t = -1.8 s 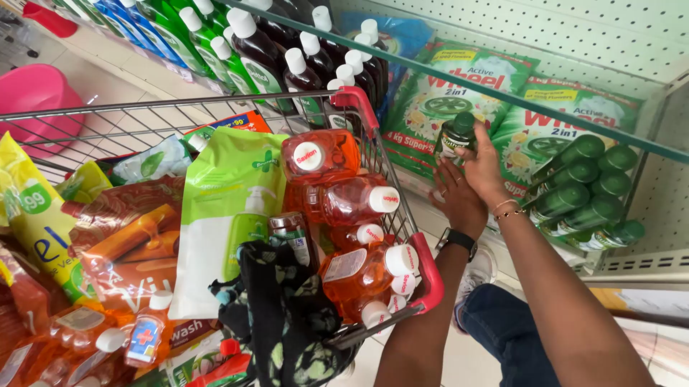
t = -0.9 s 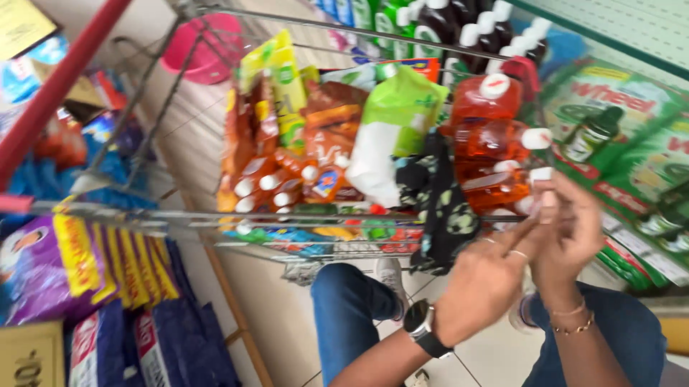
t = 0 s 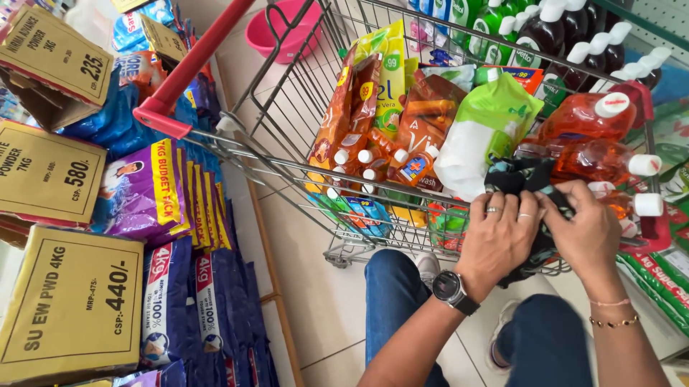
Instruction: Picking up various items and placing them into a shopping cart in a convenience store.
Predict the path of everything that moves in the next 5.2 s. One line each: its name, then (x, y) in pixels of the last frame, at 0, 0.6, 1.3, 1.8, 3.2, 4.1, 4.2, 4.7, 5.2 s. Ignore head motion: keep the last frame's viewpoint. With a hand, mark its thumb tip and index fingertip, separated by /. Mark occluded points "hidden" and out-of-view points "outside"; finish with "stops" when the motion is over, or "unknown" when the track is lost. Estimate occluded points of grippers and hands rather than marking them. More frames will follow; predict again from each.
black patterned cloth: (527, 210) (533, 196) (528, 194) (529, 193) (568, 207) (518, 271) (509, 274) (509, 284) (555, 305)
left hand: (540, 210)/(524, 193) (549, 212)/(531, 187) (524, 222)/(525, 210) (517, 225)/(530, 205) (580, 253)/(568, 211) (525, 340)/(540, 328) (520, 344)/(535, 335) (522, 366)/(549, 353) (543, 362)/(565, 349)
right hand: (538, 198)/(558, 195) (550, 196)/(575, 188) (551, 207)/(571, 202) (551, 206)/(570, 200) (601, 252)/(628, 232) (493, 365)/(494, 370) (483, 368)/(486, 363) (508, 357)/(521, 332) outside/(525, 369)

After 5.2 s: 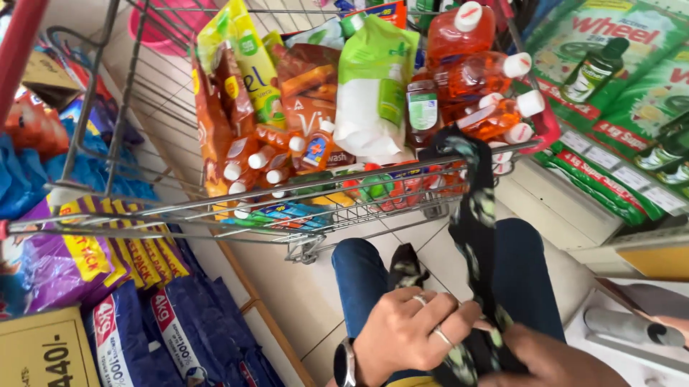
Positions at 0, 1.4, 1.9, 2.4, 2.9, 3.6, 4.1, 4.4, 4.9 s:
black patterned cloth: (472, 247) (459, 270) (377, 170) (408, 147) (507, 235) (513, 273) (479, 280) (488, 264) (423, 125)
dark green Cinthol bottle: hidden hidden hidden (307, 120) (509, 170) (447, 194) (420, 204) (409, 228) (362, 187)
left hand: (458, 318)/(469, 303) (355, 187)/(351, 169) (316, 174)/(313, 148) (335, 131)/(310, 94) (450, 207)/(461, 182) (468, 245)/(479, 242) (417, 225)/(407, 201) (413, 229)/(411, 193) (387, 192)/(360, 151)
right hand: (472, 364)/(464, 314) (434, 248)/(436, 196) (360, 211)/(360, 167) (405, 174)/(403, 145) (476, 179)/(479, 147) (512, 334)/(515, 308) (516, 363)/(511, 332) (494, 265)/(484, 232) (429, 115)/(437, 108)

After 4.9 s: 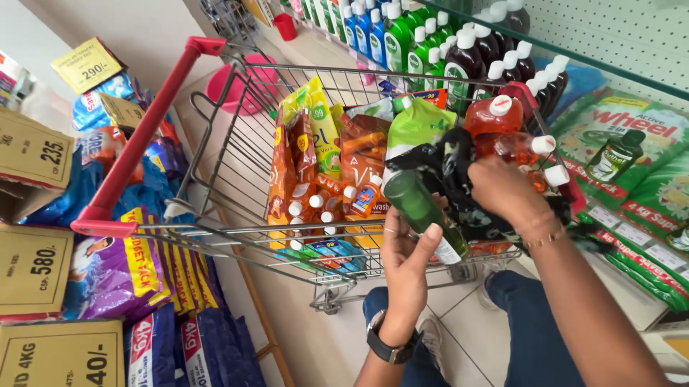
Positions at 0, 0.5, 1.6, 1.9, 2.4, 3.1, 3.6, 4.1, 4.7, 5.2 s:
dark green Cinthol bottle: (426, 217) (562, 237) outside outside outside outside outside outside outside outside
left hand: (439, 229)/(416, 193) (567, 263)/(555, 205) (677, 238)/outside (666, 233)/(684, 202) (668, 230)/(687, 199) (672, 224)/(687, 193) (676, 224)/(687, 194) (682, 221)/outside outside outside
right hand: (470, 175)/(477, 170) (588, 249)/(600, 206) (683, 236)/outside (679, 231)/outside (687, 231)/outside outside outside outside outside outside

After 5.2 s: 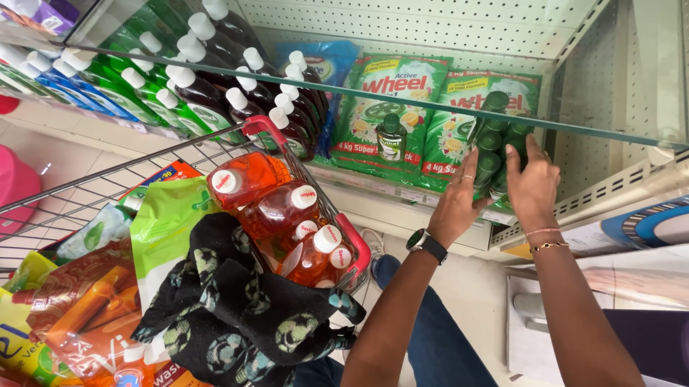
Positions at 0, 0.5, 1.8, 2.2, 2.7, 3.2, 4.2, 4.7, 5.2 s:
black patterned cloth: (239, 306) (239, 306) (251, 308) (202, 360) (220, 325) (214, 328) (198, 339) (227, 317) (395, 282)
dark green Cinthol bottle: (487, 169) (487, 167) hidden hidden hidden (447, 257) stops
small orange bottle with white cap: (130, 373) (130, 373) (130, 373) hidden hidden hidden hidden hidden outside
left hand: (491, 200)/(473, 147) (506, 202)/(475, 139) (243, 375)/(213, 344) (140, 359)/(94, 327) (179, 302)/(177, 291) (183, 311)/(169, 292) (160, 288)/(131, 258) (180, 341)/(74, 371) outside
right hand: (510, 149)/(530, 136) (512, 153)/(533, 140) (265, 282)/(284, 275) (152, 295)/(151, 273) (169, 295)/(176, 269) (164, 294)/(178, 269) (150, 291)/(170, 273) (225, 268)/(228, 238) (467, 301)/(453, 286)

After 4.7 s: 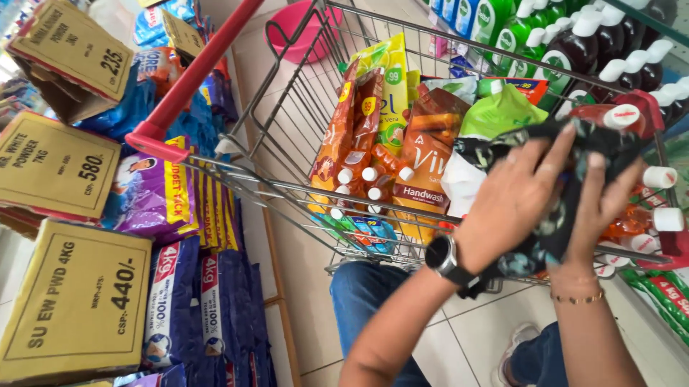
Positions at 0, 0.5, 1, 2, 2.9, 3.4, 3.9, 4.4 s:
black patterned cloth: (554, 193) (666, 294) (595, 297) (576, 279) (571, 219) stops
small orange bottle with white cap: hidden (611, 305) (585, 353) (546, 287) (532, 252) (594, 323) (607, 345) (594, 346)
left hand: (559, 176)/(563, 134) (627, 336)/(614, 276) (581, 353)/(576, 337) (543, 294)/(546, 275) (527, 255)/(522, 225) (569, 327)/(576, 303) (583, 356)/(593, 324) (622, 371)/(611, 322)
right hand: (592, 162)/(607, 146) outside (640, 339)/(628, 338) (530, 340)/(577, 318) (573, 255)/(575, 236) (613, 352)/(589, 320) (629, 380)/(597, 347) (574, 363)/(611, 330)

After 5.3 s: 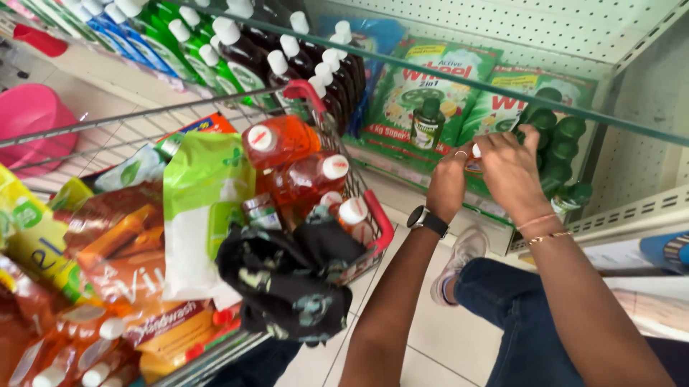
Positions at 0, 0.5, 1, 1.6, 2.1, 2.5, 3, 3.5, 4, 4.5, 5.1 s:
black patterned cloth: (289, 277) (289, 277) (289, 277) (324, 283) (306, 288) (288, 294) (262, 302) (179, 311) (217, 318) (323, 259) (306, 292)
small orange bottle with white cap: (474, 159) hidden hidden hidden hidden hidden hidden hidden hidden (479, 183) (479, 183)
small orange bottle with white cap: (88, 320) (88, 320) (88, 320) (88, 320) (88, 320) (88, 320) (88, 320) (132, 303) (184, 282) (248, 257) (260, 267)
left hand: (460, 162)/(471, 142) (476, 153)/(480, 147) (447, 208)/(448, 156) (264, 320)/(226, 287) (263, 290)/(250, 257) (274, 280)/(265, 263) (234, 280)/(229, 265) (168, 263)/(169, 259) (216, 263)/(212, 259) (284, 250)/(272, 224) (283, 247)/(274, 221)
right hand: (481, 158)/(476, 142) (482, 145)/(481, 142) (473, 150)/(475, 142) (320, 235)/(321, 215) unknown

